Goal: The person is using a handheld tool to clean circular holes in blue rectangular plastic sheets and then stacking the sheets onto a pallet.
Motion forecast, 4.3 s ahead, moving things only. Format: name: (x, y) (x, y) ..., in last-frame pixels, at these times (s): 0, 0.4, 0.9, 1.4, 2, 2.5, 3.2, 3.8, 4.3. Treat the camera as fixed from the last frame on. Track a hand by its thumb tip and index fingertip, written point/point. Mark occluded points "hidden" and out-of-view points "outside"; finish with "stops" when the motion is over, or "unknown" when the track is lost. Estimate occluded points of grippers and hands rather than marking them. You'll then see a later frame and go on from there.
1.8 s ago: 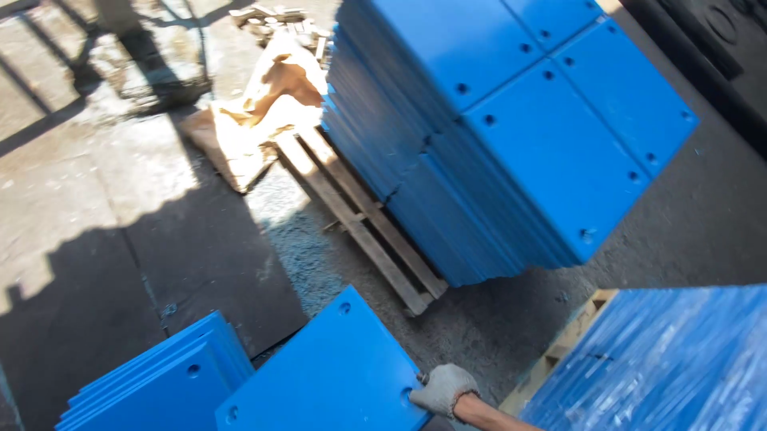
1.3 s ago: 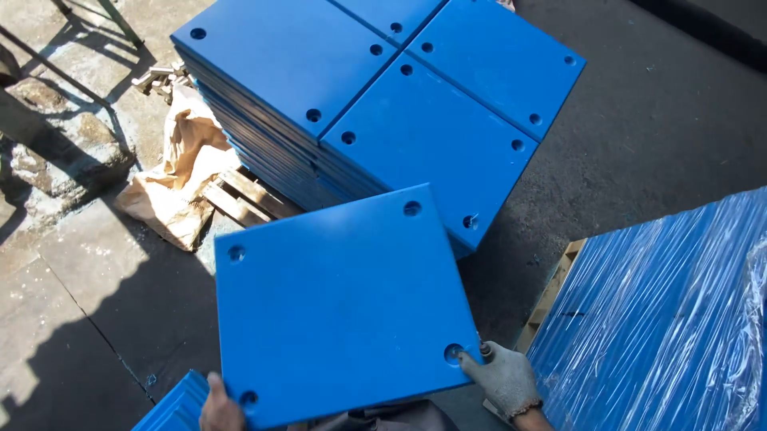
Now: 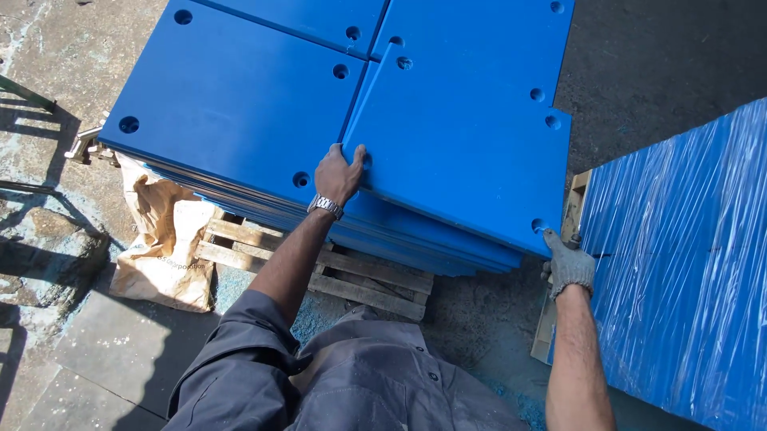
blue plastic sheet with four corner holes: (461, 146) (466, 109) (468, 100) (477, 47) (480, 44) (477, 52) (465, 39) (456, 44) (456, 44)
small dark-handled deburring tool: (574, 242) (571, 190) (533, 172) (529, 117) (535, 89) (527, 107) outside outside outside
left hand: (363, 148)/(340, 150) (373, 109)/(353, 102) (385, 152)/(381, 118) (395, 94)/(389, 56) (398, 73)/(396, 37) (409, 67)/(397, 42) (494, 79)/(477, 51) (495, 81)/(476, 51) (500, 72)/(477, 44)
right hand: (549, 234)/(555, 253) (553, 184)/(559, 197) (503, 182)/(541, 160) (506, 132)/(533, 118) (514, 106)/(539, 92) (517, 108)/(544, 90) outside outside outside

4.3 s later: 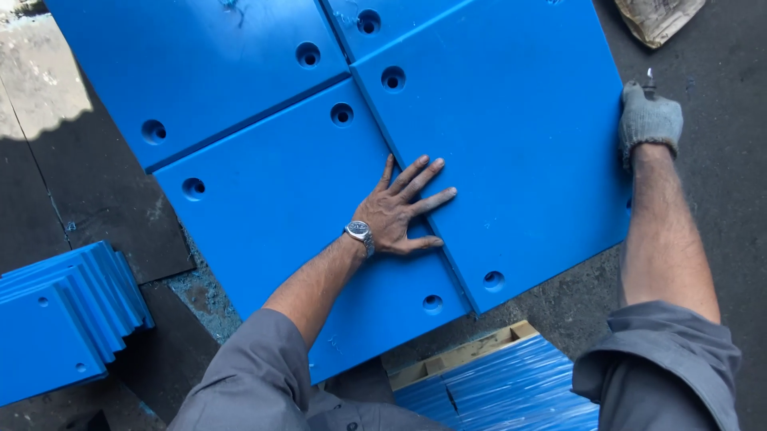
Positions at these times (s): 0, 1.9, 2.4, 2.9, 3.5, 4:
small dark-handled deburring tool: (650, 87) outside outside (102, 424) outside outside
right hand: (631, 93)/(631, 115) outside outside outside outside/(13, 379) outside

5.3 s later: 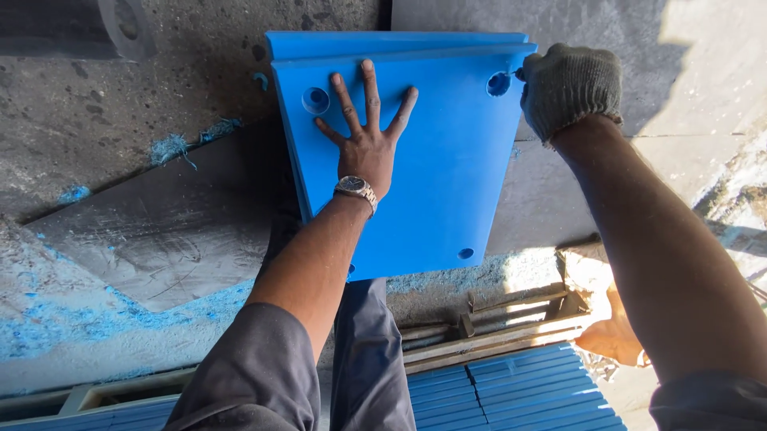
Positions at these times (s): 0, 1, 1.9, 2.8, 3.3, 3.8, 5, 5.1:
small dark-handled deburring tool: (521, 74) (516, 112) (487, 262) (479, 265) (380, 295) (365, 278) (356, 293) (348, 287)
left hand: (353, 136)/(414, 87) (356, 141)/(419, 95) (386, 172)/(395, 115) (386, 175)/(378, 123) (381, 171)/(367, 163) (377, 214)/(375, 160) (358, 217)/(366, 168) (352, 214)/(355, 164)
right hand: (528, 89)/(537, 76) (512, 109)/(515, 118) (486, 269)/(492, 266) (481, 265)/(474, 273) (384, 300)/(382, 300) (364, 289)/(372, 287) (352, 292)/(354, 302) (346, 288)/(349, 294)

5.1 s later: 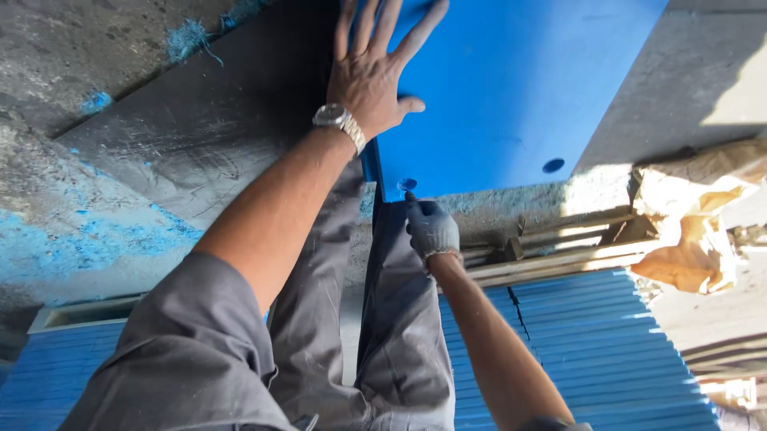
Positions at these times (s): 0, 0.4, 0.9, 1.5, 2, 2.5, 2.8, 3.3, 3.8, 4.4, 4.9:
blue plastic sheet with four corner holes: (497, 74) (497, 74) (497, 74) (497, 74) (497, 74) (497, 74) (497, 74) (497, 74) (503, 49) (447, 113) (502, 355)
small dark-handled deburring tool: (410, 199) (422, 187) (435, 95) outside outside outside outside outside (425, 199) (457, 231) (474, 378)
left hand: (423, 104)/(442, 17) (416, 94)/outside (414, 69)/outside (400, 58)/outside (402, 56)/outside (407, 56)/outside (398, 57)/outside (402, 58)/outside outside (277, 62)/(270, 76) unknown
right hand: (409, 200)/(410, 208) (422, 184)/(418, 202) (438, 104)/(447, 102) outside outside outside outside outside/(398, 19) (417, 189)/(413, 199) (445, 228)/(443, 228) (476, 385)/(463, 382)

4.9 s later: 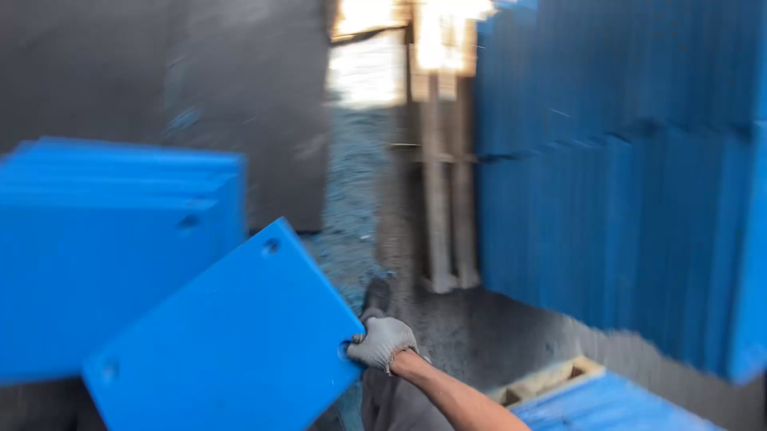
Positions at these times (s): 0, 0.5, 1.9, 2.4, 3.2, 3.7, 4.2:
blue plastic sheet with four corner holes: (234, 347) (611, 341) outside outside hidden hidden hidden
blue plastic sheet with four corner holes: (90, 287) (90, 287) (90, 287) (90, 287) (90, 287) (115, 271) (133, 243)
small dark-handled deburring tool: (357, 339) outside (765, 388) (582, 350) (257, 284) (189, 255) (200, 207)
right hand: (350, 346)/(371, 348) outside outside/(742, 397) outside/(749, 383) (255, 285)/(263, 292) (190, 262)/(197, 260) (195, 208)/(209, 210)

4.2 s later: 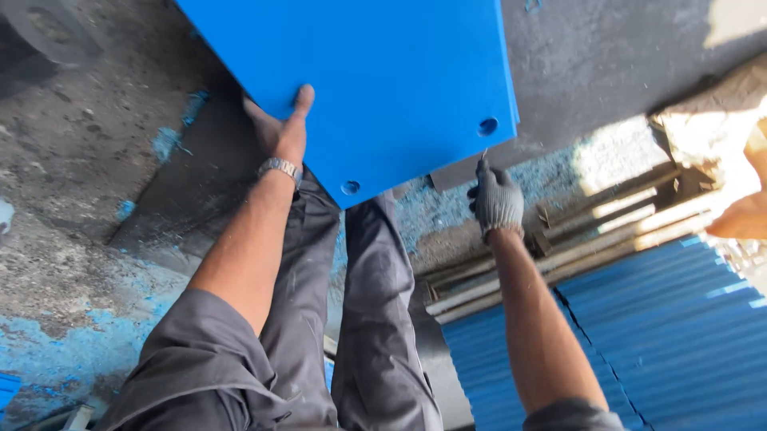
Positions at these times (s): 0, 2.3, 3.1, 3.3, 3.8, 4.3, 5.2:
blue plastic sheet with four corner holes: (366, 54) (342, 26) stops
small dark-handled deburring tool: (483, 165) outside outside outside outside outside outside
left hand: (310, 93)/(236, 89) (276, 73)/outside (258, 66)/outside (259, 64)/outside (271, 70)/outside (268, 72)/outside (270, 69)/outside
right hand: (484, 168)/(478, 171) outside outside outside outside outside outside

